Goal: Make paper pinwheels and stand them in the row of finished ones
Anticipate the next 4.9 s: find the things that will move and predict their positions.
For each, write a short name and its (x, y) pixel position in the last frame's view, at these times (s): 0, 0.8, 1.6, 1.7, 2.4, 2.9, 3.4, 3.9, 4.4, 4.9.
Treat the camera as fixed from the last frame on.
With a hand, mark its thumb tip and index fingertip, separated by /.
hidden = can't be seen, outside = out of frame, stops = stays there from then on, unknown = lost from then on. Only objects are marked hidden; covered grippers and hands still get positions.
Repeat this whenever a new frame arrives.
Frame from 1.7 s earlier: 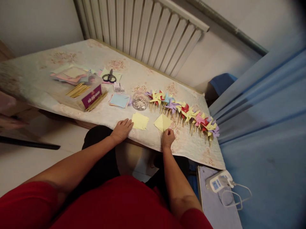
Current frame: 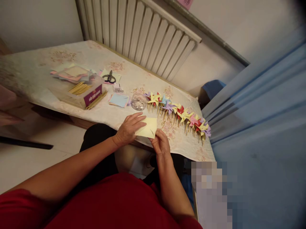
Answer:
yellow paper square with diagonal slits: (148, 127) (142, 133) (141, 137) (141, 137) (141, 137) (151, 135) (146, 119) (138, 121) stops
left hand: (139, 127)/(146, 124) (141, 132)/(140, 132) (139, 128)/(136, 130) (138, 128)/(134, 130) (134, 129)/(134, 132) (125, 128)/(131, 122) (125, 130)/(131, 124) (126, 129)/(130, 125) (125, 130)/(131, 125) (132, 122)/(135, 116)
right hand: (155, 130)/(155, 132) (151, 136)/(150, 133) (148, 137)/(146, 137) (148, 137)/(146, 138) (146, 141)/(146, 142) (156, 137)/(156, 139) (152, 121)/(152, 122) (143, 122)/(143, 123) (137, 119)/(137, 114) (133, 123)/(134, 116)

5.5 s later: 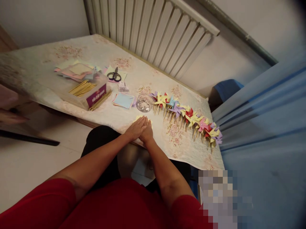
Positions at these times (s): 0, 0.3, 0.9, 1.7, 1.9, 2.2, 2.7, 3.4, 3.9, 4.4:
left hand: (145, 127)/(146, 119) (144, 128)/(145, 120) (143, 132)/(142, 123) (142, 132)/(142, 123) (141, 132)/(143, 124) (141, 133)/(142, 124) (137, 135)/(139, 126) (143, 126)/(146, 120) stops
right hand: (137, 128)/(139, 118) (139, 129)/(142, 119) (138, 135)/(144, 125) (140, 137)/(146, 126) (137, 134)/(142, 124) (138, 136)/(143, 125) (139, 137)/(145, 126) (139, 137)/(145, 126) (138, 138)/(145, 126) (140, 140)/(146, 130)

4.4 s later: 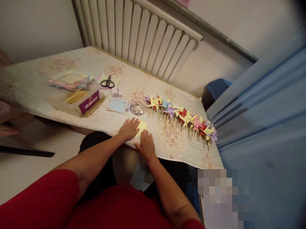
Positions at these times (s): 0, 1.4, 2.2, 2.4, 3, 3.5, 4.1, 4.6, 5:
right hand: (135, 143)/(141, 132) (135, 134)/(140, 125) (135, 134)/(140, 125) (135, 134)/(140, 125) (135, 134)/(140, 125) (135, 134)/(140, 125) (137, 137)/(143, 127) (138, 137)/(144, 127) (151, 131)/(151, 129)

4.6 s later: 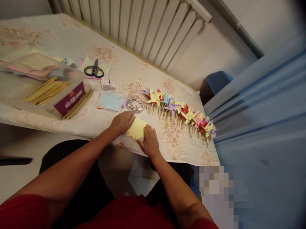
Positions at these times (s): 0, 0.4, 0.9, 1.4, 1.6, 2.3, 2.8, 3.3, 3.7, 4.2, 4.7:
yellow paper square with diagonal slits: (137, 128) (137, 128) (137, 128) (137, 128) (137, 128) (137, 129) (138, 129) (139, 128) (139, 129) (140, 129) (142, 124)
left hand: (133, 118)/(133, 118) (128, 117)/(127, 120) (127, 117)/(128, 120) (128, 118)/(128, 121) (128, 118)/(128, 121) (130, 116)/(131, 119) (134, 117)/(137, 116) (139, 122)/(140, 121) (139, 127)/(139, 126) (140, 130)/(143, 129) (142, 124)/(145, 122)
right hand: (137, 140)/(144, 128) (152, 133)/(152, 130) (151, 128)/(148, 128) (146, 130)/(147, 129) (146, 130)/(147, 131) (148, 131)/(149, 132) (149, 132)/(151, 133) (151, 131)/(153, 133) (151, 131)/(153, 132) (151, 130)/(153, 132) (156, 127)/(153, 127)

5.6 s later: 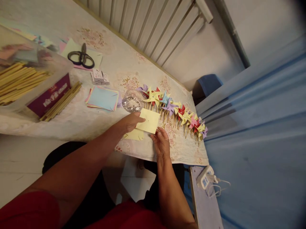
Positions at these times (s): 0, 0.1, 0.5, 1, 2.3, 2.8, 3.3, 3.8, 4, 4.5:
yellow paper square with diagonal slits: (148, 121) (148, 121) (148, 121) (149, 122) (151, 124) (151, 125) (151, 127) (151, 131) (151, 131) (155, 124)
left hand: (147, 122)/(149, 117) (148, 121)/(150, 117) (148, 122)/(150, 119) (148, 124)/(150, 120) (149, 128)/(152, 125) (148, 130)/(152, 125) (147, 130)/(150, 125) (147, 132)/(150, 131) (147, 132)/(150, 131) (153, 120)/(152, 120)
right hand: (158, 132)/(159, 129) (157, 132)/(158, 128) (152, 132)/(154, 127) (150, 133)/(151, 127) (151, 130)/(151, 132) (151, 130)/(150, 133) (161, 126)/(163, 126) (151, 130)/(151, 131) (150, 132)/(150, 131) (156, 125)/(155, 123)

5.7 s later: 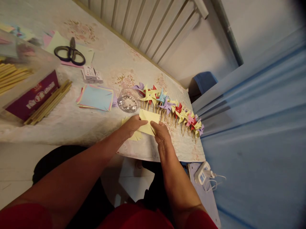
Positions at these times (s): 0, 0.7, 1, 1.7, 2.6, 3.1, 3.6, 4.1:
yellow paper square with diagonal slits: (149, 122) (148, 122) (149, 122) (149, 120) (150, 121) (149, 121) (150, 127) (150, 131)
left hand: (152, 123)/(151, 119) (151, 123)/(150, 120) (151, 124)/(151, 120) (151, 125)/(152, 122) (150, 125)/(150, 121) (150, 125)/(150, 123) (148, 130)/(149, 126) (147, 133)/(150, 132)
right hand: (151, 122)/(151, 121) (155, 132)/(151, 130) (152, 132)/(149, 131) (151, 127)/(151, 130) (151, 128)/(150, 130) (150, 127)/(150, 131) (158, 124)/(159, 122) (150, 133)/(150, 133)

